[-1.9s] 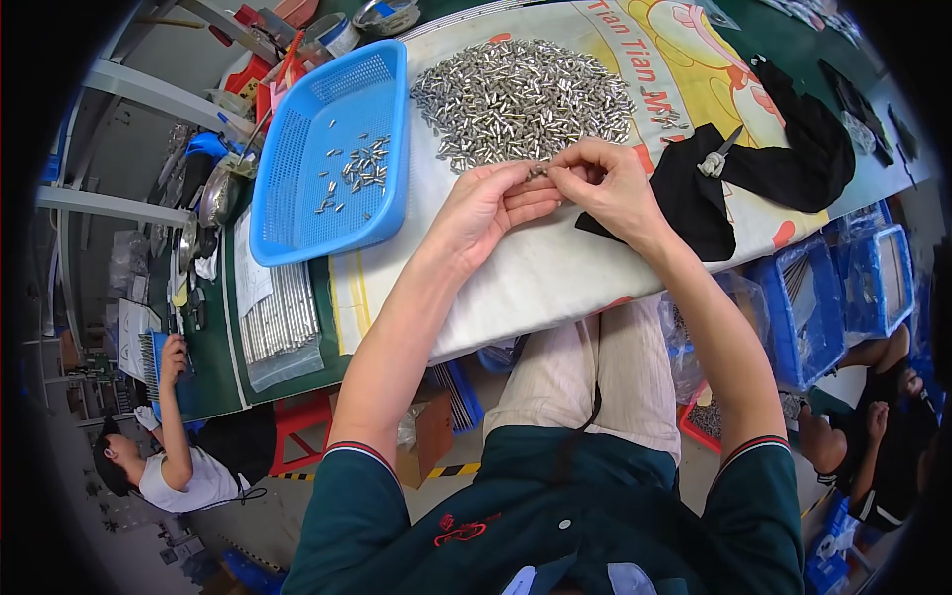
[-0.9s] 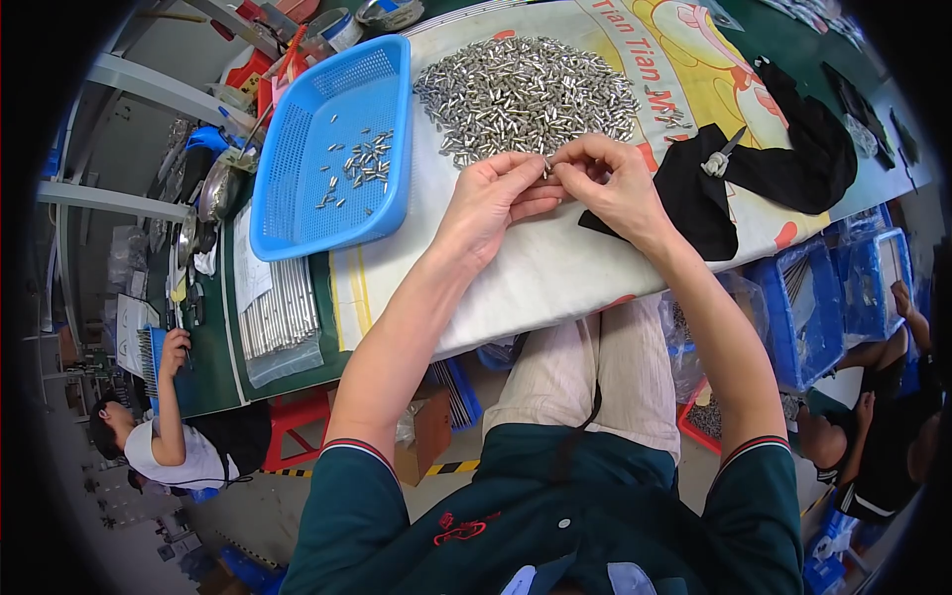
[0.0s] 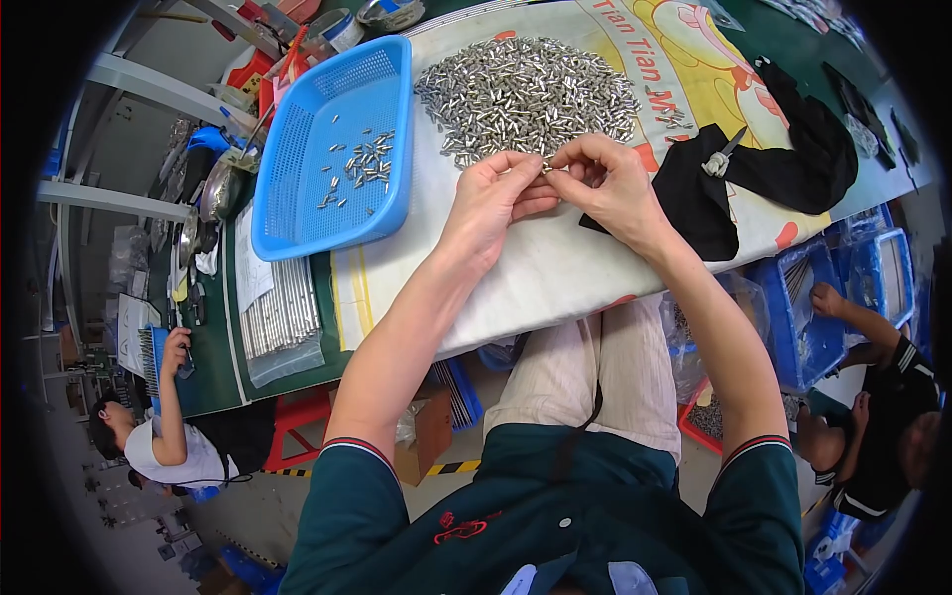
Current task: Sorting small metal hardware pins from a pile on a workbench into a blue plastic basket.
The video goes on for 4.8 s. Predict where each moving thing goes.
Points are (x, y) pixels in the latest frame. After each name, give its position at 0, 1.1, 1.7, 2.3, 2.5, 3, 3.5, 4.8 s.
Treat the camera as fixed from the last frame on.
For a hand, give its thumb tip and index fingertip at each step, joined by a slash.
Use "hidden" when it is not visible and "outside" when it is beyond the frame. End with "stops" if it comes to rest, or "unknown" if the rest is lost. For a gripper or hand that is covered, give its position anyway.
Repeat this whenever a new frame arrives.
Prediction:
small bunch of silver metal pins: (541, 170) (543, 165) (524, 163) (459, 156) (441, 149) hidden hidden hidden
left hand: (532, 157)/(540, 165) (531, 152)/(539, 162) (509, 157)/(522, 161) (439, 138)/(457, 129) (419, 134)/(439, 126) (376, 110)/(402, 98) (311, 97)/(326, 79) (330, 133)/(327, 123)
right hand: (552, 178)/(558, 168) (556, 174)/(560, 166) (602, 144)/(607, 145) (559, 262)/(569, 249) (614, 279)/(626, 268) (667, 302)/(679, 293) (682, 324)/(687, 316) (680, 348)/(682, 339)

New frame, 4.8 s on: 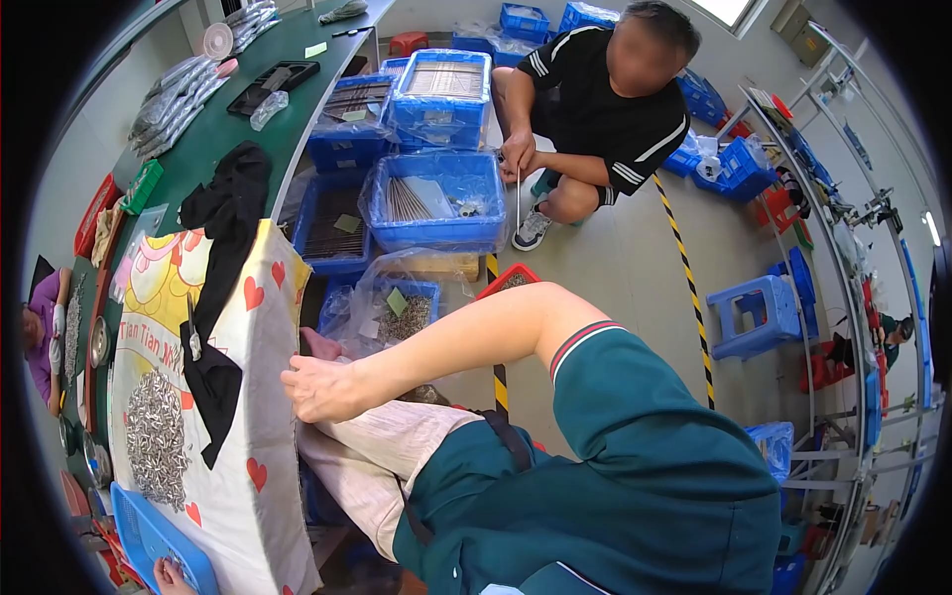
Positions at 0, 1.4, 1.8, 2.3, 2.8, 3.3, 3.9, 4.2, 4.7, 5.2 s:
left hand: (156, 559)/(151, 556) (236, 566)/(232, 568) (256, 560)/(236, 565) (267, 569)/(233, 552) (261, 575)/(232, 563) (269, 568)/(233, 553) (273, 578)/(226, 556) (277, 584)/(245, 569) (202, 520)/(186, 510) (191, 484)/(177, 482)
right hand: (320, 410)/(314, 405) (283, 452)/(284, 452) (261, 441)/(262, 441) (297, 422)/(293, 417) (318, 548)/(318, 551) (350, 556)/(353, 563) (371, 506)/(373, 506) (325, 459)/(333, 457) (181, 439)/(186, 432) (171, 460)/(167, 453)

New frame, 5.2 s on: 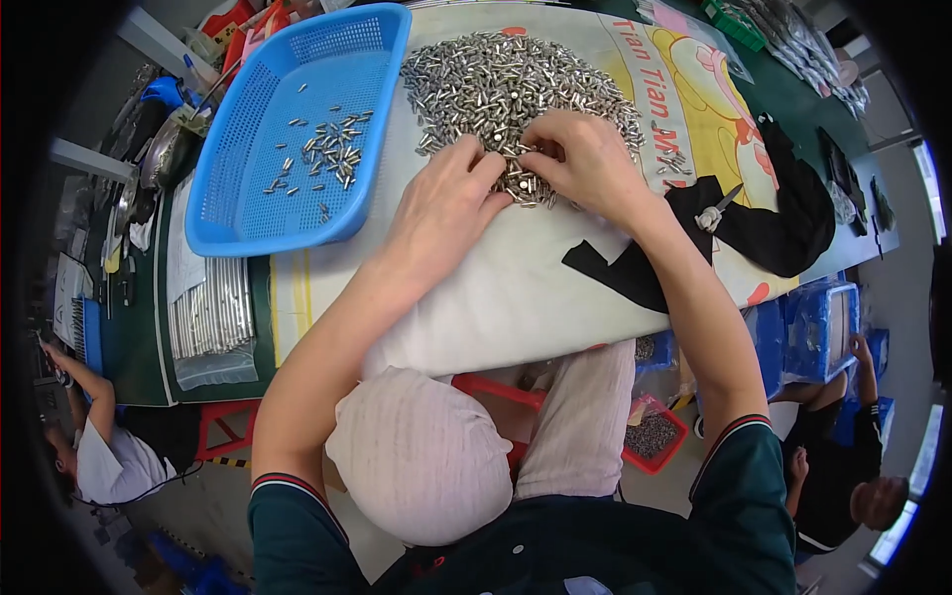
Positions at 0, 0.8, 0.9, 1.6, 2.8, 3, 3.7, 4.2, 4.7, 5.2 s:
small silver metal pin: hidden (480, 210) (480, 211) (482, 218) hidden hidden hidden (490, 138) stops
small silver metal pin: hidden (557, 221) (557, 220) (558, 219) (558, 216) (554, 219) (525, 168) (502, 131) (496, 147) (502, 145)
left hand: (501, 199)/(497, 171) (469, 215)/(468, 194) (468, 216)/(468, 196) (471, 222)/(475, 209) (478, 228)/(481, 220) (474, 226)/(480, 219) (464, 233)/(467, 230) (483, 144)/(481, 135) (475, 150)/(476, 143) (480, 149)/(485, 135)
right hand: (526, 155)/(531, 143) (570, 227)/(579, 225) (571, 227)/(580, 224) (564, 219)/(567, 220) (561, 216)/(564, 210) (561, 221)/(564, 218) (530, 218)/(526, 216) (502, 135)/(499, 123) (492, 158)/(490, 146) (497, 157)/(496, 141)

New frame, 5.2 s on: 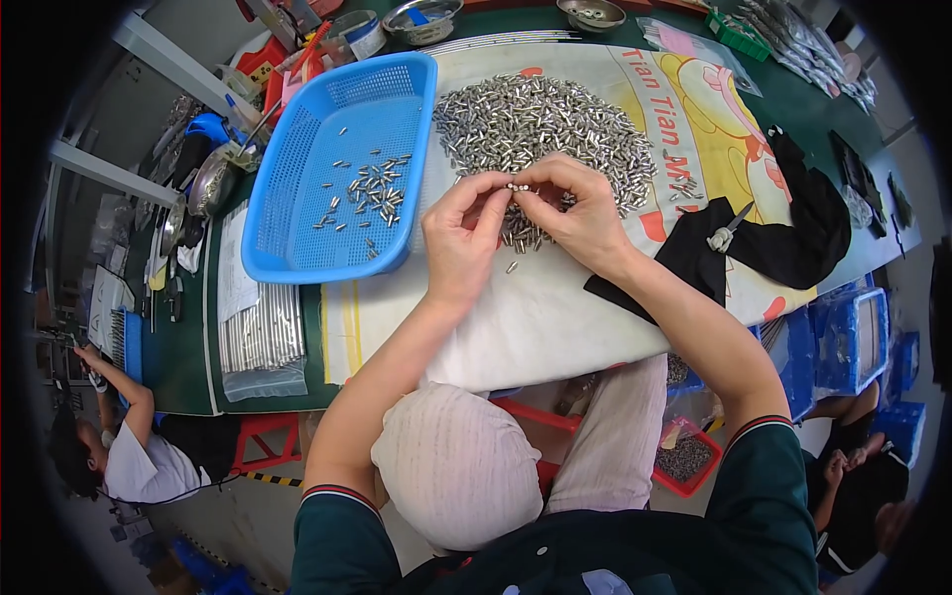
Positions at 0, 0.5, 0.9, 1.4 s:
small silver metal pin: (512, 186) (521, 197) (519, 203) (515, 212)
small silver metal pin: (522, 187) (530, 195) (529, 201) (527, 209)
left hand: (503, 192)/(506, 180) (510, 202)/(519, 191) (512, 203)/(521, 205) (499, 202)/(516, 205)
right hand: (518, 198)/(516, 184) (525, 210)/(530, 207) (529, 215)/(531, 218) (534, 205)/(529, 218)

